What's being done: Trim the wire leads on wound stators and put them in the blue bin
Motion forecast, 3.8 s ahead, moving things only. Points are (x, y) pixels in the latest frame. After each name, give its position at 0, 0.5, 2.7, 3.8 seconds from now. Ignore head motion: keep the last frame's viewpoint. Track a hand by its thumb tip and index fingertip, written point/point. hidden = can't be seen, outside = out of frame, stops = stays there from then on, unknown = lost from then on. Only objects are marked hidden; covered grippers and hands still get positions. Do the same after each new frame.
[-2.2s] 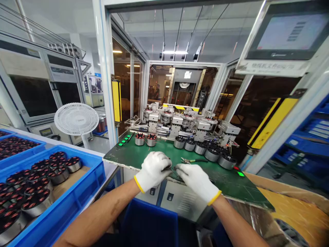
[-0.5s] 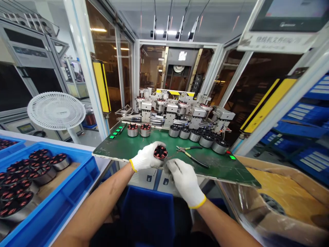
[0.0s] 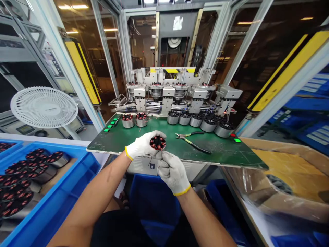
copper-wound stator: (157, 145) (159, 147) hidden (149, 207)
wire cutters with green-black handles: (190, 140) (190, 140) (190, 140) (186, 198)
left hand: (159, 151)/(164, 138) (159, 151)/(154, 130) unknown
right hand: (164, 152)/(160, 158) (188, 158)/(183, 152) (148, 224)/(139, 216) (204, 197)/(182, 181)

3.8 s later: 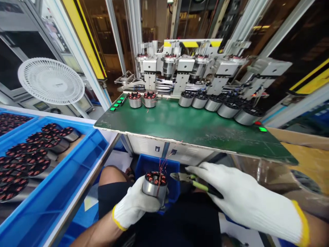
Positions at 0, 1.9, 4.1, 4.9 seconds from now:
copper-wound stator: (155, 186) (148, 205) (55, 144) hidden
copper-wound stator: (150, 99) (150, 99) (150, 99) (154, 107)
wire cutters with green-black handles: (194, 183) (189, 188) hidden (196, 121)
left hand: (160, 207)/(164, 188) (141, 237)/(150, 185) (64, 147)/(53, 135) (160, 106)/(156, 103)
right hand: (214, 184)/(192, 166) (204, 200)/(181, 180) unknown

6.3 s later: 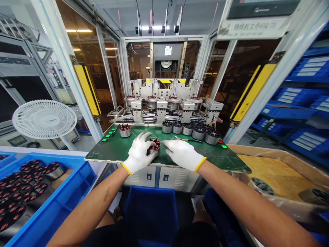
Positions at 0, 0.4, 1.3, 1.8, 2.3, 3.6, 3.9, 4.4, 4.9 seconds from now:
copper-wound stator: (154, 147) (152, 146) (157, 147) (156, 145) (150, 148) stops
left hand: (156, 152)/(154, 147) (159, 147)/(157, 142) (160, 146)/(162, 145) (161, 145)/(163, 144) (148, 154)/(153, 144) (146, 143)/(148, 141) (146, 143)/(147, 142) (148, 142)/(145, 143) (132, 138)/(132, 140)
right hand: (168, 148)/(166, 145) (174, 143)/(175, 146) (162, 149)/(165, 153) (173, 138)/(173, 144) (166, 149)/(166, 152) (163, 148)/(158, 143) (178, 138)/(177, 136) (163, 148)/(160, 144) (164, 149)/(162, 146)

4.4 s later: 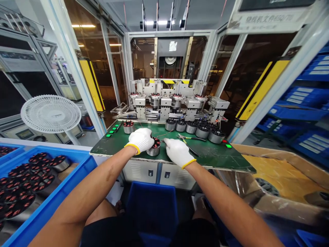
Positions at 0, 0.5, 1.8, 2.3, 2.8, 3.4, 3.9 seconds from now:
left hand: (151, 139)/(148, 140) (135, 134)/(135, 136) (152, 152)/(162, 140) (157, 155)/(162, 143) (161, 151)/(161, 143) (162, 148)/(159, 142) (155, 164)/(161, 162)
right hand: (166, 145)/(163, 142) (167, 146)/(165, 143) (154, 159)/(145, 152) (168, 137)/(162, 137) (164, 154)/(162, 160) (169, 150)/(165, 146) (173, 150)/(172, 151)

